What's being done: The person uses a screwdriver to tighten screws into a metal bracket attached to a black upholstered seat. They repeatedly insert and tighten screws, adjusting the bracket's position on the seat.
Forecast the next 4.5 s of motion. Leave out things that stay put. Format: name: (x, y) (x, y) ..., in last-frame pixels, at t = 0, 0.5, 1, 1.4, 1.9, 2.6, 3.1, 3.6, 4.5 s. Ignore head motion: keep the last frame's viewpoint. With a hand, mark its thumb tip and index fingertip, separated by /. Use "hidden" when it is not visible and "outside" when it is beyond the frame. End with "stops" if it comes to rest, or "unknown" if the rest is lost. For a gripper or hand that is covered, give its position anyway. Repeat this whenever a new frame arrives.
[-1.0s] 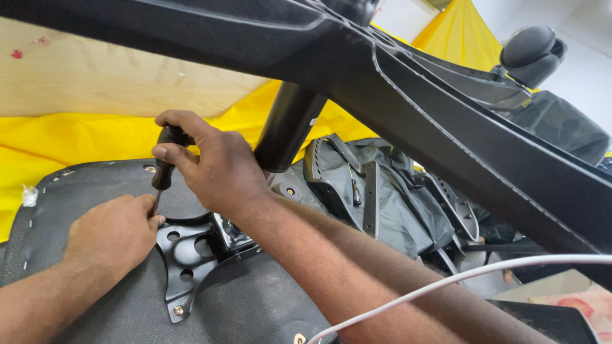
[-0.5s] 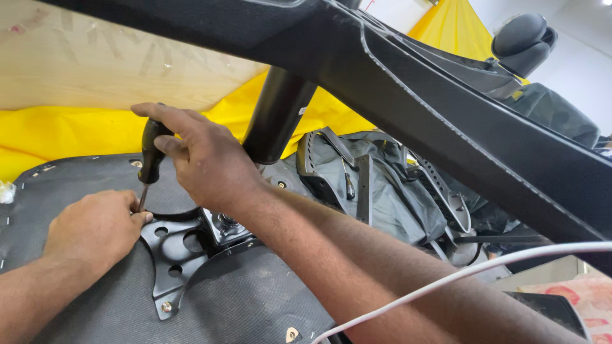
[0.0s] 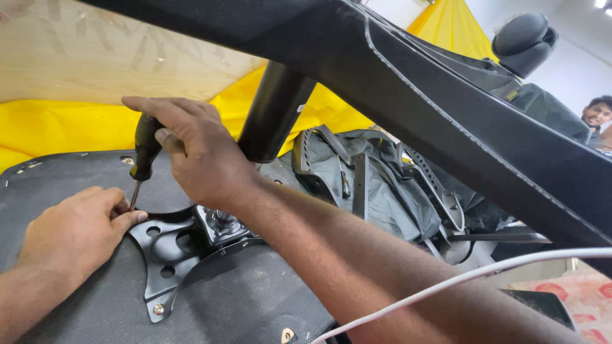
black-handled screwdriver: (143, 162) (145, 164) (136, 169) (136, 167) (131, 167) (132, 171) (132, 170) (140, 174) (151, 199)
left hand: (141, 217)/(119, 219) (134, 213)/(120, 215) (143, 219)/(131, 219) (145, 219)/(132, 220) (144, 220)/(130, 220) (144, 222)/(132, 221) (143, 225)/(132, 221) (144, 224)/(134, 218) (118, 242)/(107, 238)
right hand: (168, 137)/(130, 99) (151, 132)/(122, 107) (151, 146)/(140, 113) (143, 141)/(134, 110) (135, 142)/(126, 109) (130, 140)/(127, 100) (139, 143)/(139, 109) (139, 147)/(150, 113) (143, 192)/(152, 160)

